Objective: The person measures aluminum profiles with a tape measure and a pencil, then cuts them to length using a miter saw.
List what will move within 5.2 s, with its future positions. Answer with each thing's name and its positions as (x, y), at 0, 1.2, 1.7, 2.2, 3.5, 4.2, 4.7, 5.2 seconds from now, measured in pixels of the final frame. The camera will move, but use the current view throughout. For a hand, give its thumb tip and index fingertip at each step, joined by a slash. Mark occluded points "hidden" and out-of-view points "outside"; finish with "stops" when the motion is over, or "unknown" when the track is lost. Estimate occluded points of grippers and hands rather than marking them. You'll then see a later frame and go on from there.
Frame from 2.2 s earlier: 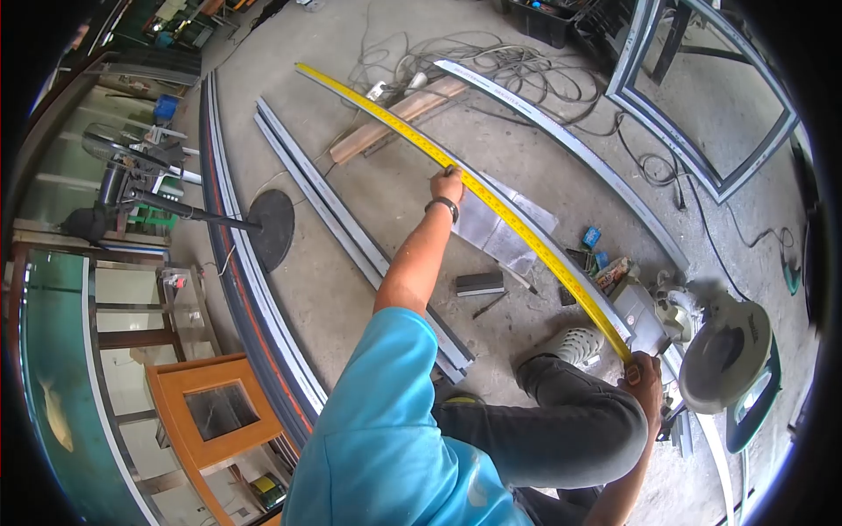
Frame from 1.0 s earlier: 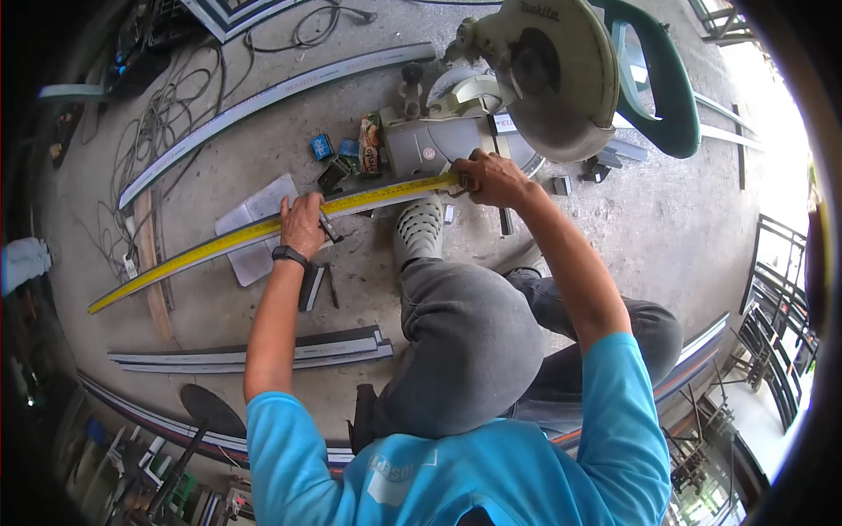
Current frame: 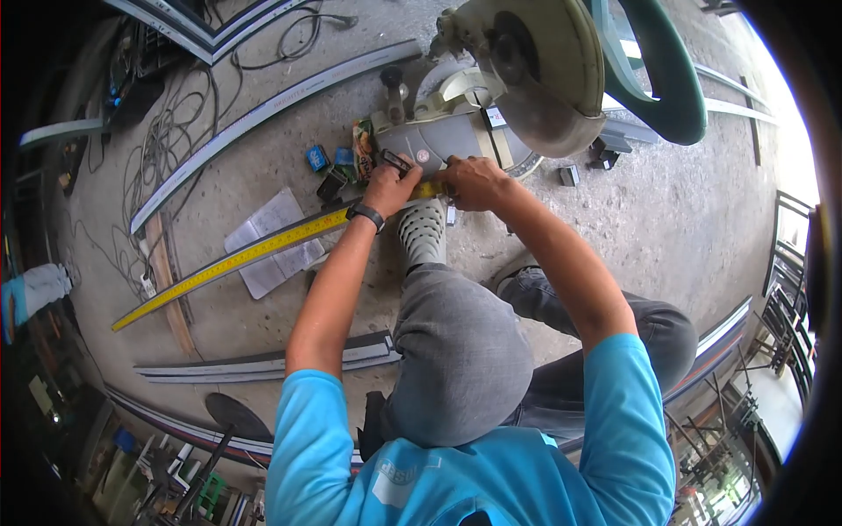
yellow tape measure: (283, 241) (280, 251) (247, 313) (257, 286) (467, 260) stops
long gray aluminum profile: (276, 233) (272, 236) (248, 270) (230, 288) (275, 210) (269, 204) stops
Makita miter saw with green handle: (533, 82) (533, 82) (533, 82) (533, 82) (533, 82) (522, 69) (525, 99) (523, 105)
dark marking pencil: (395, 162) (361, 224) hidden hidden (346, 280) hidden hidden hidden
left hand: (420, 170)/(412, 168) (390, 212)/(393, 214) (196, 297)/(204, 287) (329, 251)/(342, 250) (387, 170)/(360, 146) (403, 160)/(372, 122) stops
right hand: (456, 195)/(438, 182) (454, 196)/(438, 186) (437, 241)/(419, 215) (441, 251)/(432, 219) (541, 137)/(560, 131) outside/(636, 28) (666, 115)/(607, 119) (649, 138)/(599, 152)

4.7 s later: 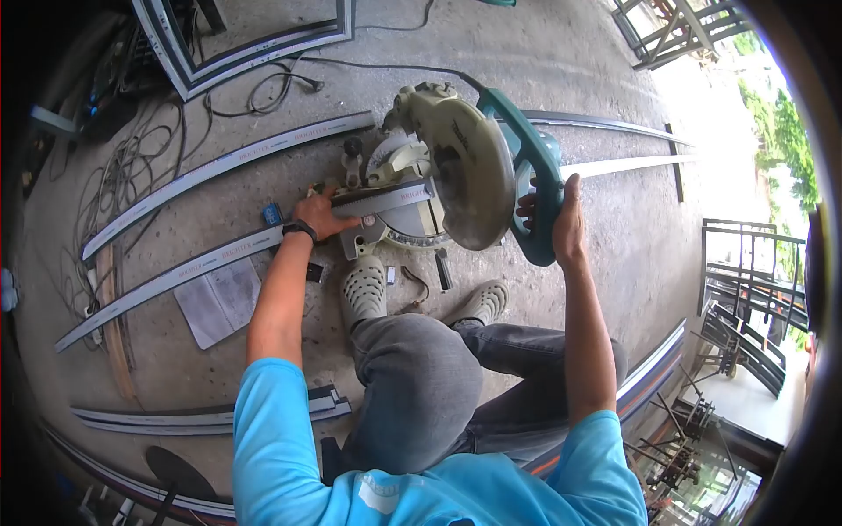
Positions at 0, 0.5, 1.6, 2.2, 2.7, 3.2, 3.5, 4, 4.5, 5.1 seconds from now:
right hand: (579, 176)/(531, 185) (564, 196)/(524, 212) (554, 213)/(516, 221) (553, 214)/(515, 221) (554, 215)/(516, 224) (554, 215)/(515, 223) (553, 215)/(514, 224) (559, 207)/(519, 217) (552, 215)/(515, 222) (551, 217)/(514, 224)

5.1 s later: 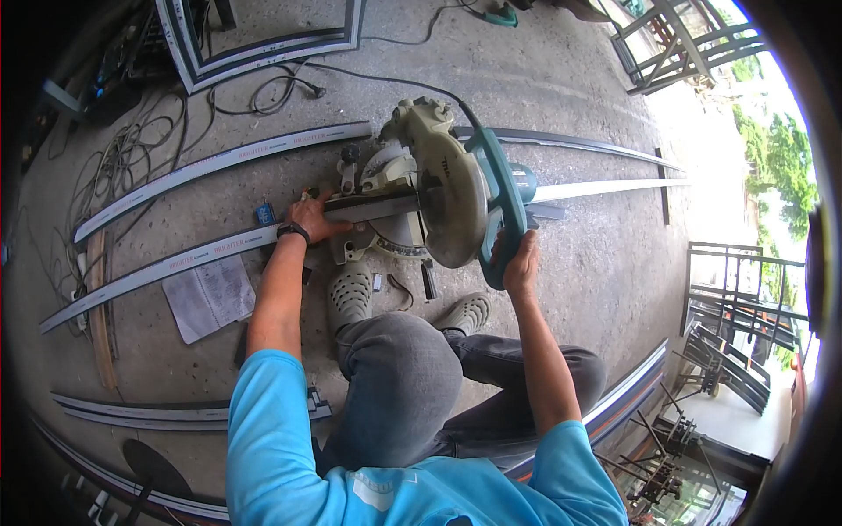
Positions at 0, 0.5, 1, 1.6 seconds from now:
right hand: (535, 231)/(500, 237) (534, 234)/(498, 239) (526, 241)/(494, 244) (518, 246)/(487, 246)

